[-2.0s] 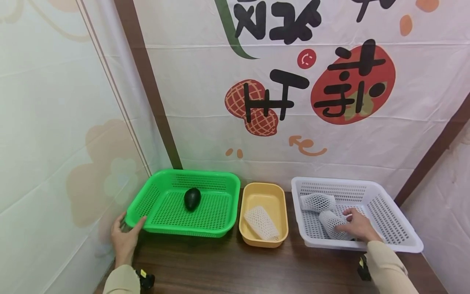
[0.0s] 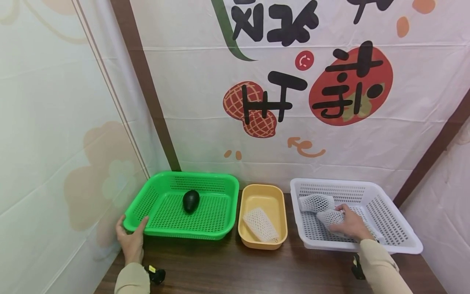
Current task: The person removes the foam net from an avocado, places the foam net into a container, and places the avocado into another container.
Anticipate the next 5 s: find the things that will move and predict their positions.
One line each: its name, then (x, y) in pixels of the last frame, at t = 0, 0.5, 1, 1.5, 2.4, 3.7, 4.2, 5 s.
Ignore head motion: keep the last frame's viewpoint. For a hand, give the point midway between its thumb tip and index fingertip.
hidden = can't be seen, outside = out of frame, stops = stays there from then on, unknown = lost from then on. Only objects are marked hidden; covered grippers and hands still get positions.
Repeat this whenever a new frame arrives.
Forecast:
dark green avocado: (334, 219) (339, 217) (348, 217) (349, 217) (342, 215) (331, 217) (328, 220) (322, 222)
white foam net: (332, 219) (337, 217) (346, 216) (347, 216) (340, 214) (329, 217) (326, 218) (320, 220)
left hand: (127, 215) (126, 215) (126, 215) (127, 215) (125, 216) (125, 211) (144, 211) (166, 214)
right hand: (323, 220) (328, 217) (338, 216) (339, 215) (331, 214) (321, 215) (317, 218) (311, 221)

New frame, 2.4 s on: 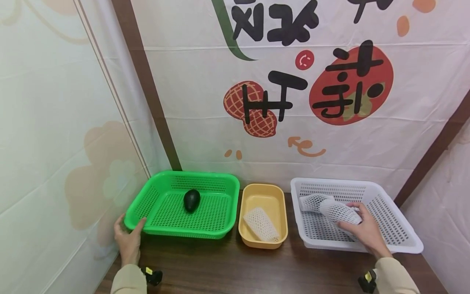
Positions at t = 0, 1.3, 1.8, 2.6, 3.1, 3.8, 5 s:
dark green avocado: (342, 214) (331, 217) (328, 219) (322, 221) (319, 223) (317, 226) (308, 233)
white foam net: (340, 213) (329, 216) (326, 217) (320, 220) (317, 221) (314, 224) (306, 231)
left hand: (126, 215) (126, 209) (145, 209) (167, 213) (176, 215) (187, 220) (203, 231)
right hand: (331, 213) (321, 215) (318, 217) (311, 220) (309, 222) (307, 225) (300, 233)

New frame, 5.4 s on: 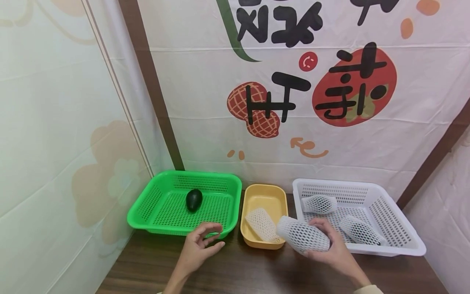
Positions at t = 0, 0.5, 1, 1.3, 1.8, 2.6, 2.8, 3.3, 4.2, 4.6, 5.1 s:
dark green avocado: (305, 238) (301, 242) (297, 244) (294, 248) (290, 252) (282, 260) (281, 261) (278, 264) (275, 267) (273, 268) (271, 268)
white foam net: (303, 236) (298, 240) (294, 243) (291, 247) (287, 251) (279, 260) (278, 261) (275, 264) (272, 267) stops
left hand: (213, 235) (217, 241) (221, 244) (225, 247) (232, 250) (240, 255) (240, 255) (240, 258) (248, 264) (249, 264) (253, 266)
right hand: (298, 237) (294, 241) (290, 245) (287, 248) (283, 252) (276, 260) (274, 261) (272, 263) (268, 264) stops

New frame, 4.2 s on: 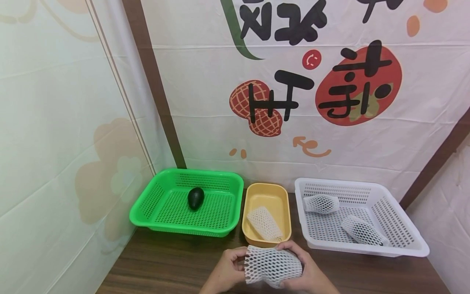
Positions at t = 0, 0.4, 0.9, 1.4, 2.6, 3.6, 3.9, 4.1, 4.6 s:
dark green avocado: (277, 266) (274, 267) (272, 268) (269, 267) (260, 262) (254, 254) (252, 254) (250, 253) (234, 239)
white foam net: (273, 266) (271, 267) (271, 268) (269, 268) (270, 264) (277, 256) (276, 256) (274, 256) (275, 245)
left hand: (249, 263) (250, 263) (254, 265) (254, 264) (247, 260) (239, 254) (236, 254) (235, 252) (220, 240)
right hand: (269, 263) (267, 264) (266, 264) (265, 264) (270, 262) (282, 255) (284, 253) (286, 253) (284, 241)

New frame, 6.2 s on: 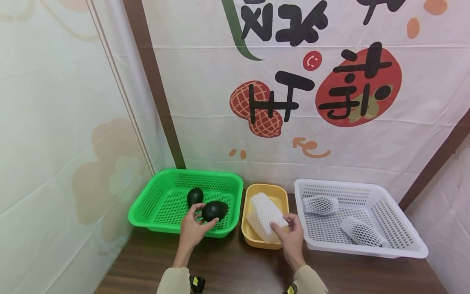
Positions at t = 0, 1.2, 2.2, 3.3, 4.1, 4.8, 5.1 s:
white foam net: (268, 213) (266, 210) (278, 214) stops
left hand: (203, 212) (202, 208) (197, 209) (157, 214) (143, 214) (138, 214) (137, 214)
right hand: (268, 220) (261, 213) (267, 216) (275, 211) (309, 209) (325, 213) (334, 215)

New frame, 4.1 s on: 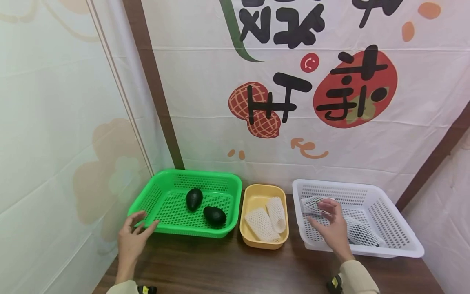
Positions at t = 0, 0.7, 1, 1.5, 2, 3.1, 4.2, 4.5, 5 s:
right hand: (306, 209) (322, 213) (331, 215) (341, 216) (350, 217) (358, 219) (356, 223) stops

